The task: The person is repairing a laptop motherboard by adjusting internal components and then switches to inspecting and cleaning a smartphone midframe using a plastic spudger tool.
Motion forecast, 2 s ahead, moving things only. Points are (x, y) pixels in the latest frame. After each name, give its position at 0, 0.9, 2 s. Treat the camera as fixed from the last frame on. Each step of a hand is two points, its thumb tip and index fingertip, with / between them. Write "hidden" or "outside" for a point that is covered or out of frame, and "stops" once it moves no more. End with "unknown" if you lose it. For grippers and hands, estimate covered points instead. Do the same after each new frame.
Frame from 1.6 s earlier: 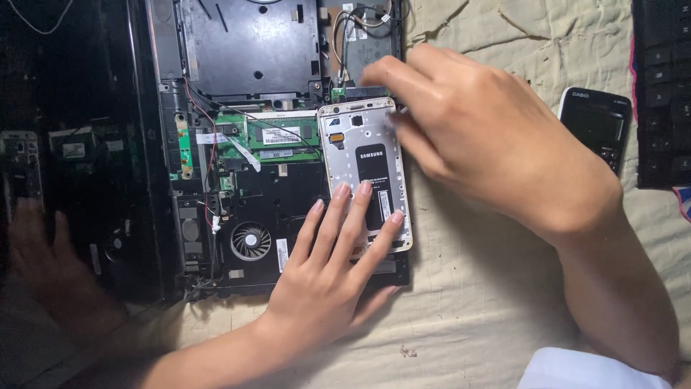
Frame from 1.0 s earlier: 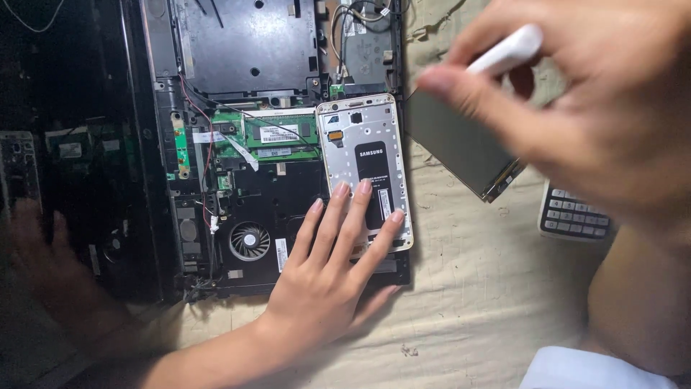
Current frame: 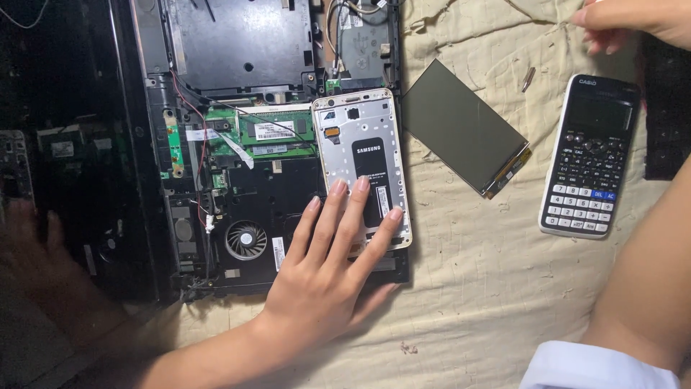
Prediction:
small white screwdriver: (568, 8) (583, 14) hidden

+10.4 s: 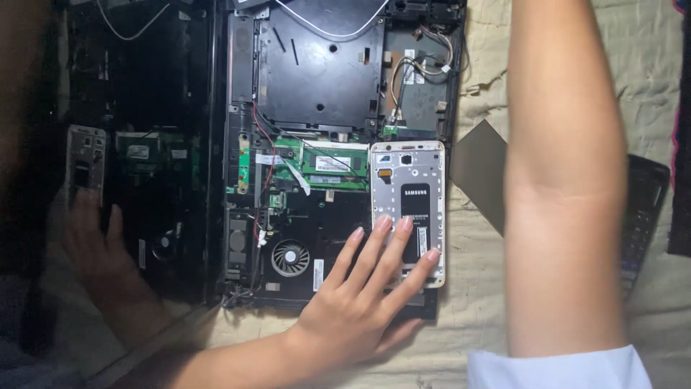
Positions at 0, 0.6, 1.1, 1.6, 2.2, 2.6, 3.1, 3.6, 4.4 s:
small white screwdriver: hidden (572, 148) (506, 181) (488, 181) (464, 177) (449, 174) (457, 187) (465, 199) hidden

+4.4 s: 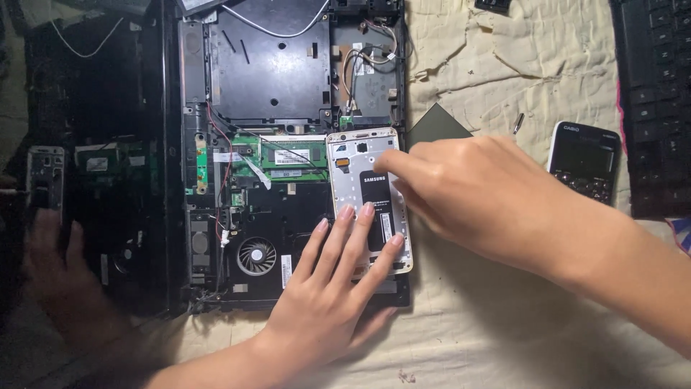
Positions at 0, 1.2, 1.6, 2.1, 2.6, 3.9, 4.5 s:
right hand: (410, 186)/(395, 164) (401, 179)/(418, 173) (404, 181)/(421, 177) (404, 177)/(430, 180) (421, 191)/(422, 176) (503, 66)/(514, 65) (434, 130)/(437, 127)

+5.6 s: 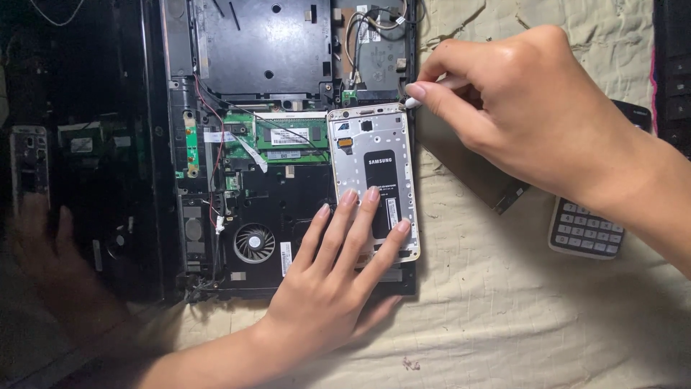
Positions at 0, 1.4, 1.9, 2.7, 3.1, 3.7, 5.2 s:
small white screwdriver: (441, 89) (431, 97) (427, 94) (420, 88) (418, 91) hidden (428, 96)
right hand: (428, 90)/(430, 85) (416, 90)/(403, 71) (408, 86)/(443, 95) (424, 92)/(397, 59) (418, 92)/(397, 59) (415, 86)/(412, 79) (438, 94)/(425, 77)

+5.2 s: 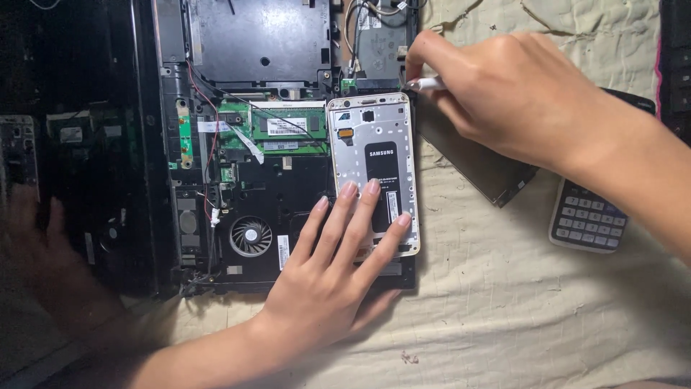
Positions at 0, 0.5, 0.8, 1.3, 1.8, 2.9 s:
small white screwdriver: (431, 83) (418, 102) (402, 120) (404, 122) (401, 125) hidden
right hand: (441, 82)/(428, 63) (423, 99)/(418, 78) (427, 96)/(426, 90) (424, 92)/(429, 95) (417, 91)/(423, 95) unknown

